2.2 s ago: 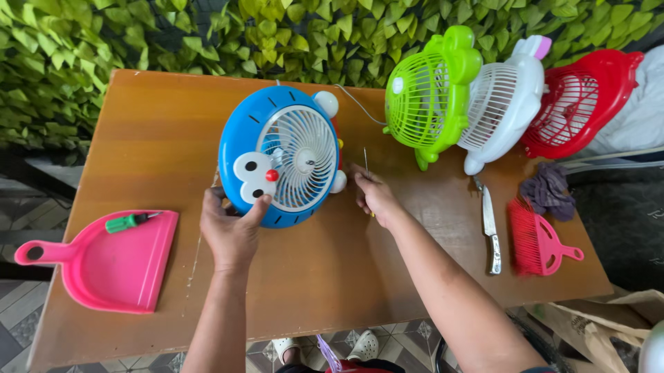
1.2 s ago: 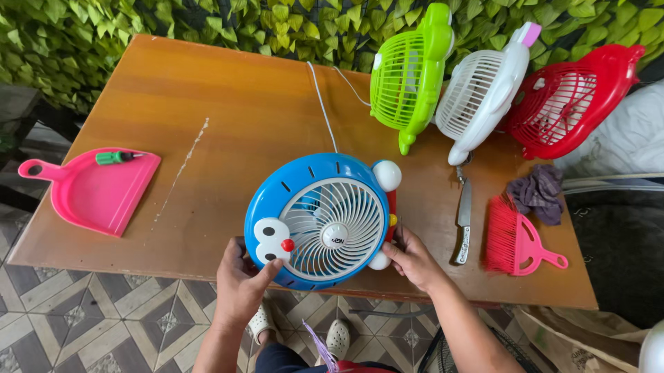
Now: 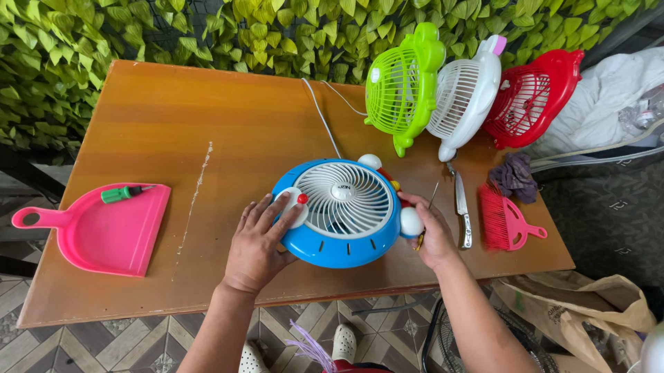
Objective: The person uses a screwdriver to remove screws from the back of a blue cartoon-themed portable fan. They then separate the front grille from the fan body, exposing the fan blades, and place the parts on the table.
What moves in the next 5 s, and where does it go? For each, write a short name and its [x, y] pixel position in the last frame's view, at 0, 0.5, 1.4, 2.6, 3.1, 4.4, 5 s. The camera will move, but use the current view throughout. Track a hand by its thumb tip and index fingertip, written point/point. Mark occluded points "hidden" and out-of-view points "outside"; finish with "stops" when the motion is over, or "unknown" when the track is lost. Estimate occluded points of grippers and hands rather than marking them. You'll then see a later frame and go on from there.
blue cartoon portable fan: [337, 212] [346, 226] [282, 226] [292, 234] [300, 237] [290, 235] [271, 238]
yellow and black screwdriver: [425, 220] hidden hidden hidden [382, 209] [291, 274] [232, 214]
pink dustpan: [111, 229] [111, 229] [111, 229] [117, 204] [129, 203] stops
left hand: [303, 249]/[301, 202] [292, 241]/[283, 234] [270, 274]/[279, 272] [168, 233]/[152, 205] [248, 212]/[256, 184] [241, 219]/[245, 182] [235, 249]/[231, 216]
right hand: [420, 203]/[400, 195] [391, 154]/[382, 156] [344, 202]/[345, 192] [347, 214]/[343, 197] [378, 214]/[375, 198] [277, 277]/[283, 272] [219, 216]/[227, 213]

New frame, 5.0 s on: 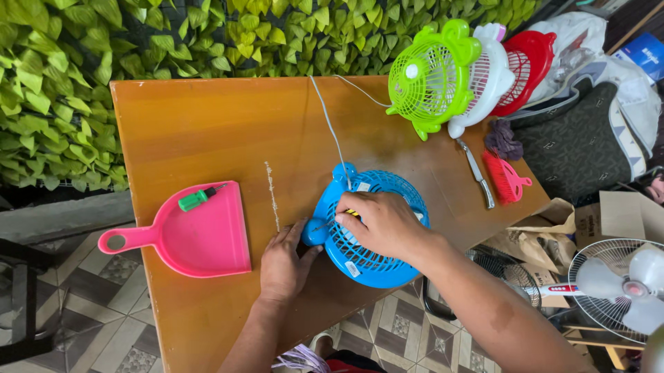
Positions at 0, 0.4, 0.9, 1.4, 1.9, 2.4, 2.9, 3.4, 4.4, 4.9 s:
left hand: [319, 248]/[303, 217] [318, 250]/[302, 218] [318, 250]/[301, 220] [318, 249]/[301, 220] [324, 224]/[315, 201] [320, 224]/[322, 208] [323, 225]/[317, 212] [325, 226]/[323, 214] stops
right hand: [338, 218]/[343, 213] [333, 207]/[339, 202] [315, 211]/[325, 206] [320, 221]/[311, 208] [312, 211]/[292, 186] [305, 234]/[278, 182] [326, 218]/[323, 213] [335, 217]/[323, 210] [329, 218]/[321, 211] [318, 215]/[330, 205]

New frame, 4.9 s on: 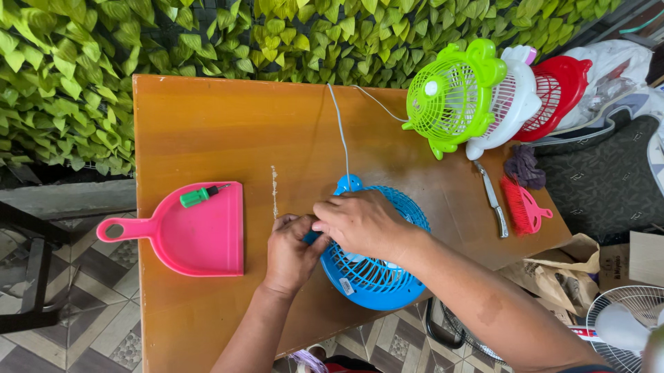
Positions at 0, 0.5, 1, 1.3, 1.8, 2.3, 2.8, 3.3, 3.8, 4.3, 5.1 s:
yellow and black screwdriver: hidden [318, 223] [319, 221] [319, 219] [319, 222] [320, 224] [320, 226] [345, 227] [373, 228] [390, 285] [388, 287]
left hand: [326, 239]/[322, 231] [323, 236]/[323, 229] [325, 236]/[320, 225] [320, 236]/[319, 225] [322, 240]/[319, 224] [321, 238]/[320, 229] [313, 239]/[316, 223] [325, 237]/[321, 224] [331, 253]/[326, 218] [363, 314]/[348, 278] [357, 299]/[371, 255]
right hand: [318, 229]/[333, 221] [322, 232]/[310, 215] [313, 225]/[330, 215] [313, 232]/[327, 216] [314, 233]/[326, 227] [315, 229]/[328, 220] [334, 230]/[322, 223] [322, 231]/[325, 226] [381, 232]/[385, 224] [395, 288]/[399, 277] [396, 293]/[399, 282]

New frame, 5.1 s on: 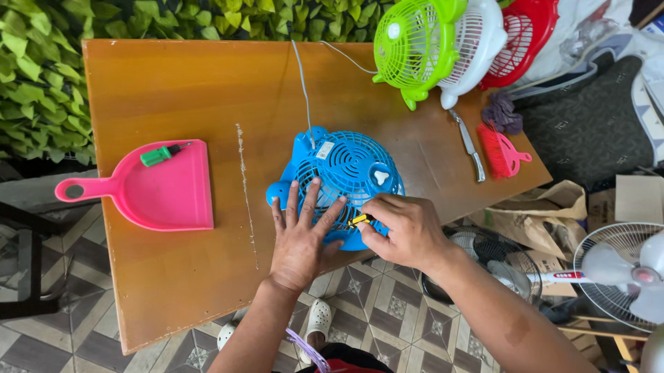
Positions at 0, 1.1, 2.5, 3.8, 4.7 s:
yellow and black screwdriver: [358, 221] [335, 225] [330, 223] hidden hidden
left hand: [337, 247]/[345, 199] [330, 250]/[340, 212] [331, 236]/[330, 222] [330, 239]/[332, 227] [341, 240]/[334, 228]
right hand: [365, 225]/[368, 215] [334, 233]/[347, 218] [335, 232]/[337, 220] [341, 241]/[340, 232] [337, 240]/[339, 230]

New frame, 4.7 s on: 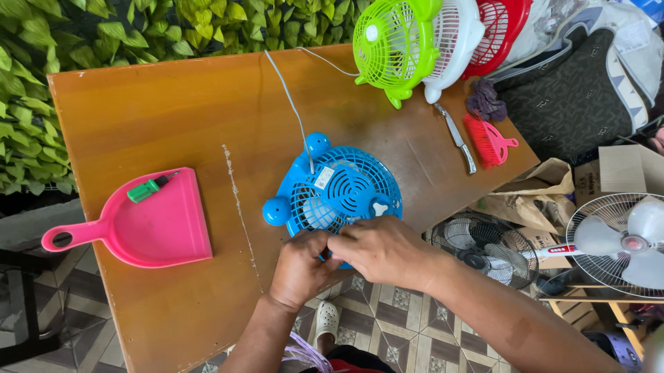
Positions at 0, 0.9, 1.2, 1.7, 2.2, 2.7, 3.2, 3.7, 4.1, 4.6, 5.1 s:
yellow and black screwdriver: hidden hidden hidden [409, 231] [412, 227] [399, 231] [399, 235] [399, 239] [396, 239] hidden hidden
left hand: [343, 256]/[334, 244] [335, 258]/[329, 245] [336, 259]/[331, 242] [340, 240]/[345, 214] [375, 218]/[381, 185] [377, 234]/[385, 198] [378, 239]/[384, 207] [388, 251]/[389, 243] [390, 250]/[389, 240] [394, 251]/[399, 234] [389, 257]/[392, 244]
right hand: [341, 260]/[342, 249] [340, 260]/[335, 248] [337, 258]/[331, 241] [405, 229]/[407, 226] [409, 226]/[407, 218] [401, 235]/[401, 223] [378, 237]/[382, 218] [393, 250]/[395, 223] [394, 247]/[407, 238] [413, 255]/[412, 246] [405, 261]/[403, 247]

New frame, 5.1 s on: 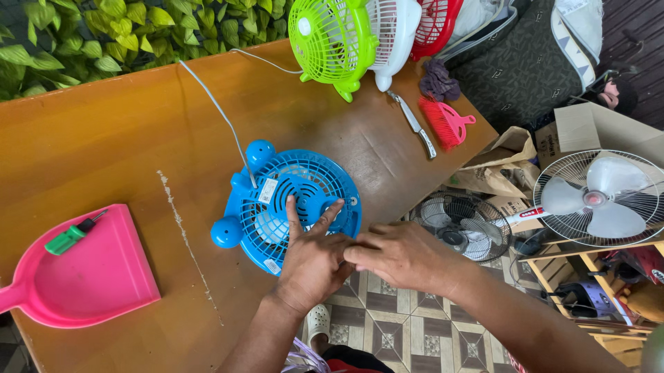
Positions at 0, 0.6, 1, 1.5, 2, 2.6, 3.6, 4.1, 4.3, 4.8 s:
left hand: [351, 266]/[352, 252] [356, 260]/[359, 242] [356, 254]/[358, 242] [361, 258]/[360, 241] [363, 253]/[358, 239] [362, 252]/[359, 238] [363, 254]/[358, 236] [363, 256]/[360, 240] [362, 251]/[360, 239] [366, 253]/[366, 228]
right hand: [366, 270]/[362, 256] [373, 258]/[364, 250] [374, 256]/[361, 240] [376, 256]/[369, 248] [370, 259]/[369, 242] [366, 261]/[367, 241] [371, 253]/[371, 244] [367, 259]/[374, 243] [374, 252]/[371, 241] [370, 252]/[372, 241]

